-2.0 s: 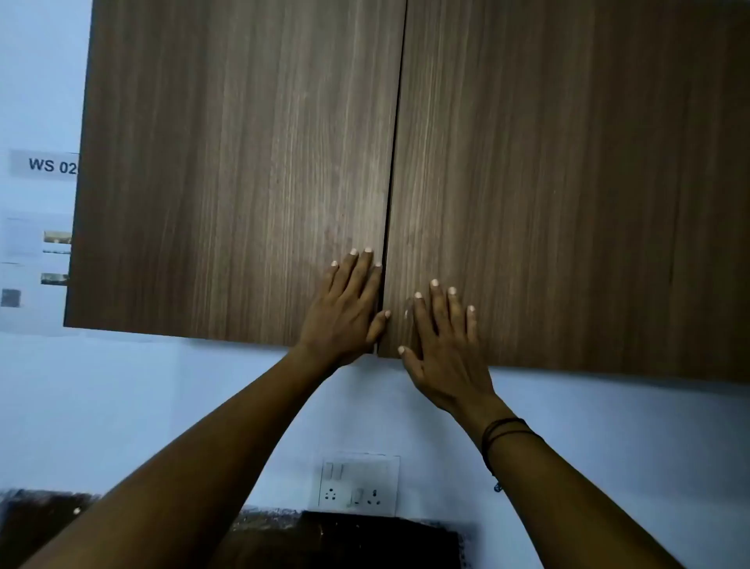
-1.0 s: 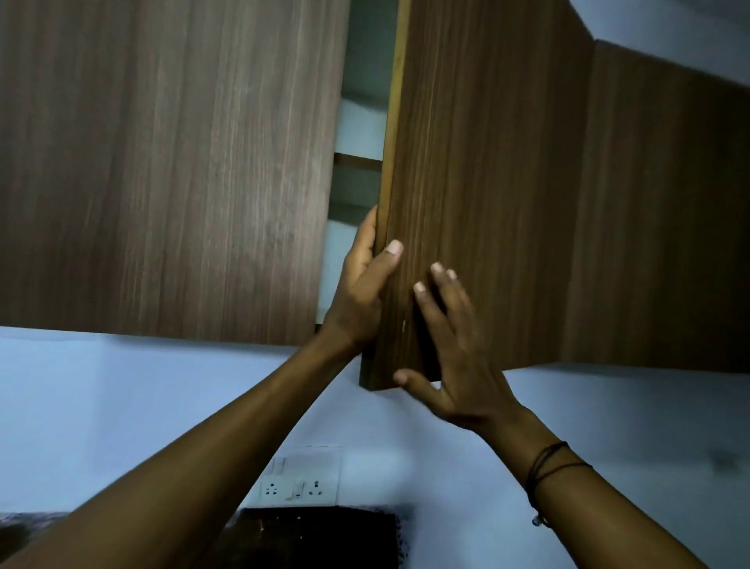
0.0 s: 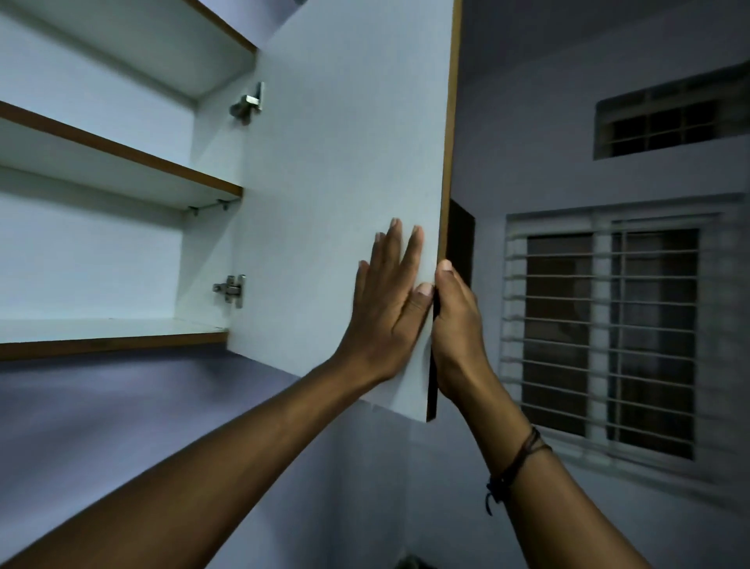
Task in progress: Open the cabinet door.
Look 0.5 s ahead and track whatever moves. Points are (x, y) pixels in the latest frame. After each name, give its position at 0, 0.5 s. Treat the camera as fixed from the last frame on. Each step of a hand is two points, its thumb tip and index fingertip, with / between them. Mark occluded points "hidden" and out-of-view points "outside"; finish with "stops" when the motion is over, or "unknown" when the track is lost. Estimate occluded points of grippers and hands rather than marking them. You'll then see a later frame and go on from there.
wooden cabinet door: (346, 188) (354, 201)
left hand: (426, 281)/(413, 228) (456, 298)/(445, 252)
right hand: (439, 262)/(407, 262) (472, 295)/(450, 303)

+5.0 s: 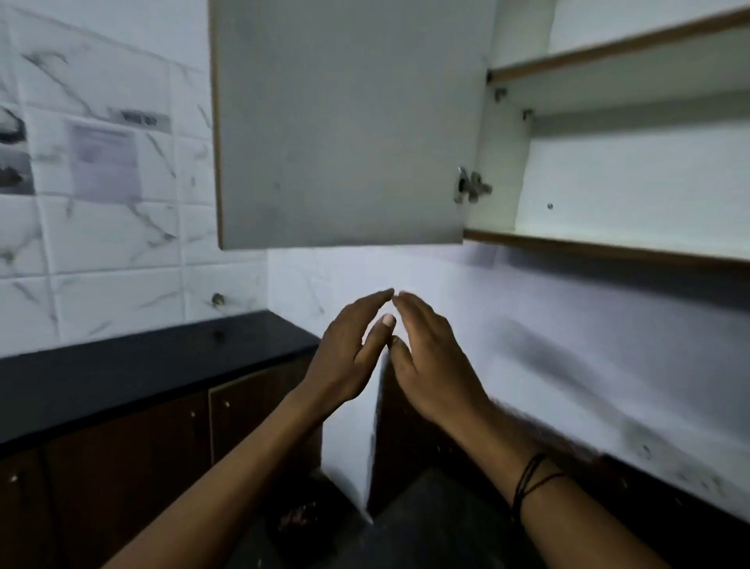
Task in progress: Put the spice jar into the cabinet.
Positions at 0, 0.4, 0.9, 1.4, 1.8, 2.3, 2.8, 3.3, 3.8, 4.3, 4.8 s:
grey-lidded jar of yellow-brown masala: hidden outside outside outside outside outside (500, 405) (531, 309) (549, 191) (535, 197) (522, 212)
left hand: (387, 315)/(392, 290) outside/(434, 549) outside outside (425, 560)/outside (439, 559)/outside (485, 377)/(500, 389) (510, 283)/(512, 291) (529, 167)/(522, 184) (512, 208)/(529, 196) (506, 223)/(513, 215)
right hand: (394, 336)/(393, 295) outside/(429, 554) outside outside outside/(483, 551) outside (522, 403)/(513, 386) (557, 312)/(563, 306) (574, 185)/(581, 194) (541, 213)/(542, 206) (526, 232)/(524, 228)

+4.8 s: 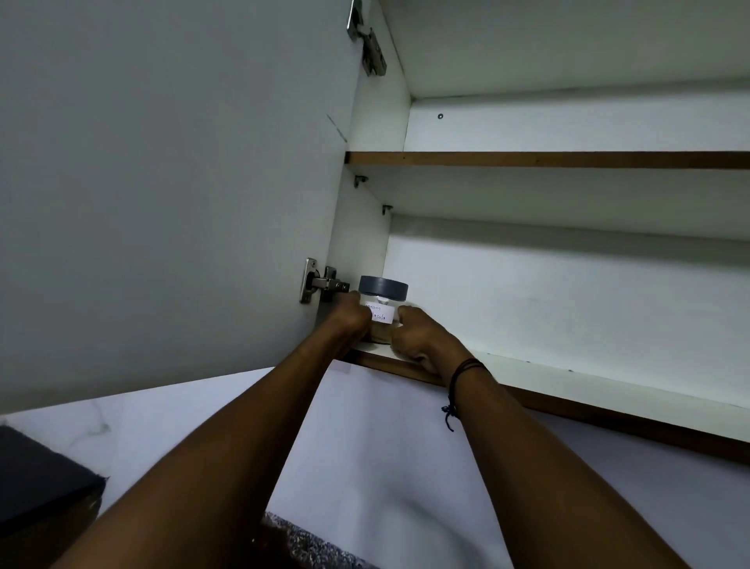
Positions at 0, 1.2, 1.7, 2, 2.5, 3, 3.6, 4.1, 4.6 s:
steel-lidded jar of red chilli powder: hidden hidden hidden hidden outside outside outside (469, 366) (458, 297)
left hand: (362, 317)/(370, 307) outside outside outside outside outside outside (429, 346)/(450, 332) (438, 294)/(457, 269)
right hand: (385, 333)/(383, 328) outside unknown

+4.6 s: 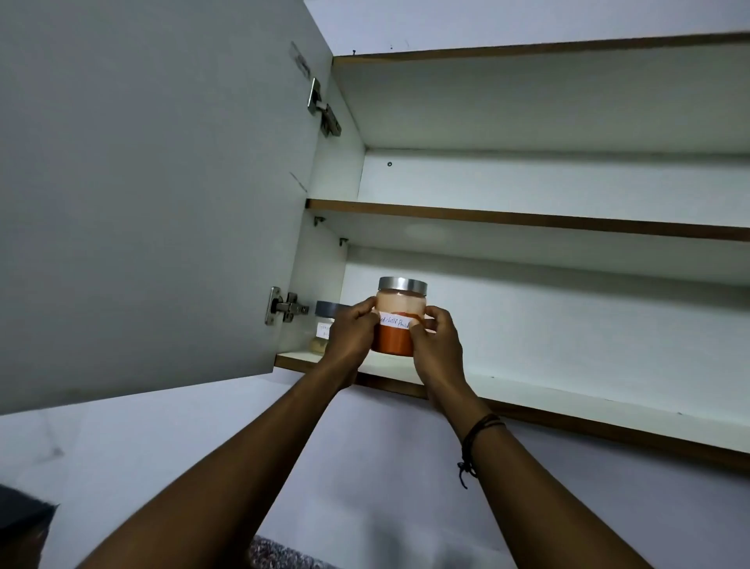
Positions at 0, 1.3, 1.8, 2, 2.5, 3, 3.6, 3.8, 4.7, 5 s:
steel-lidded jar of red chilli powder: (398, 317) (373, 330) stops
grey-lidded jar of black pepper: outside outside outside outside outside outside outside outside (440, 377) (442, 335)
left hand: (376, 315)/(390, 296) (366, 360)/(374, 343) outside outside outside outside outside outside (407, 363)/(414, 355) (412, 337)/(417, 321)
right hand: (417, 320)/(424, 306) (399, 361)/(399, 339) outside outside outside outside outside outside (465, 375)/(466, 380) (472, 329)/(466, 335)

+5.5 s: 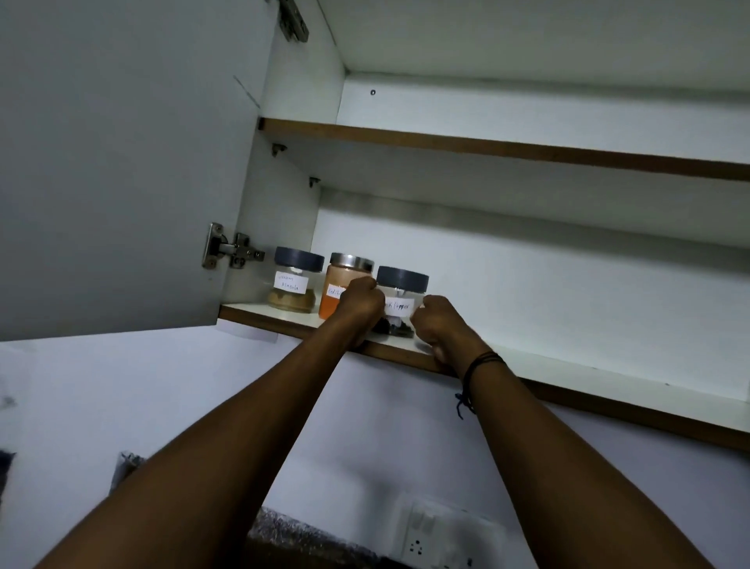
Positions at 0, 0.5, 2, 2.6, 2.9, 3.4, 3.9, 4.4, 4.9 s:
steel-lidded jar of cloves: hidden hidden outside outside outside (450, 489) (481, 356) (463, 297) (445, 309)
left hand: (374, 301)/(385, 300) (384, 320)/(392, 303) outside outside outside (432, 452)/(436, 466) (463, 343)/(463, 337) (449, 298)/(453, 285) (436, 324)/(439, 312)
right hand: (419, 322)/(405, 316) (428, 329)/(418, 322) outside outside outside (499, 530)/(483, 473) (533, 374)/(535, 369) (497, 324)/(495, 306) (471, 344)/(464, 336)

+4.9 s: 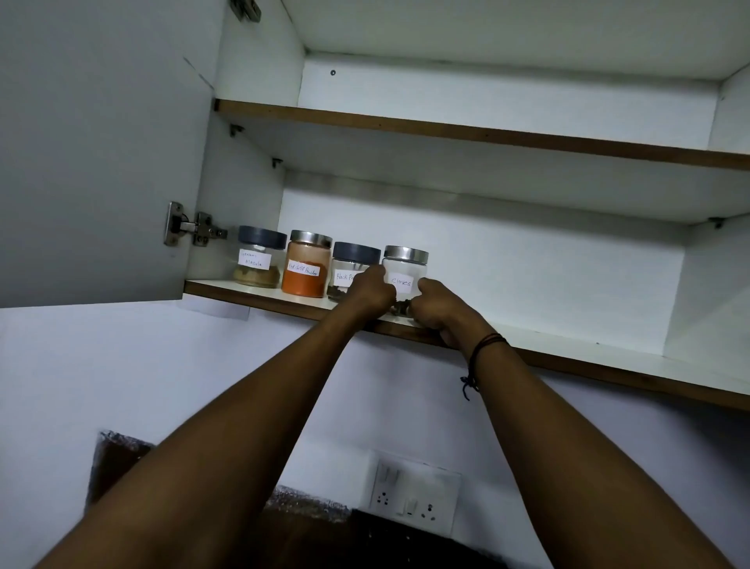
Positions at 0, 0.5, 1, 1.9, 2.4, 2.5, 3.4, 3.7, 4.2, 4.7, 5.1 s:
steel-lidded jar of cinnamon: outside outside outside outside outside outside outside (472, 435) (489, 289) (464, 289) (464, 293)
left hand: (386, 291)/(391, 282) (403, 309)/(414, 306) outside outside outside outside (428, 525)/(432, 541) (441, 373)/(444, 389) (449, 277)/(460, 267) (438, 291)/(447, 286) (442, 301)/(440, 308)
right hand: (416, 307)/(409, 301) (414, 324)/(410, 307) outside outside outside outside outside/(480, 548) (494, 433)/(499, 384) (500, 292)/(510, 288) (480, 296)/(476, 295) (472, 311)/(477, 309)

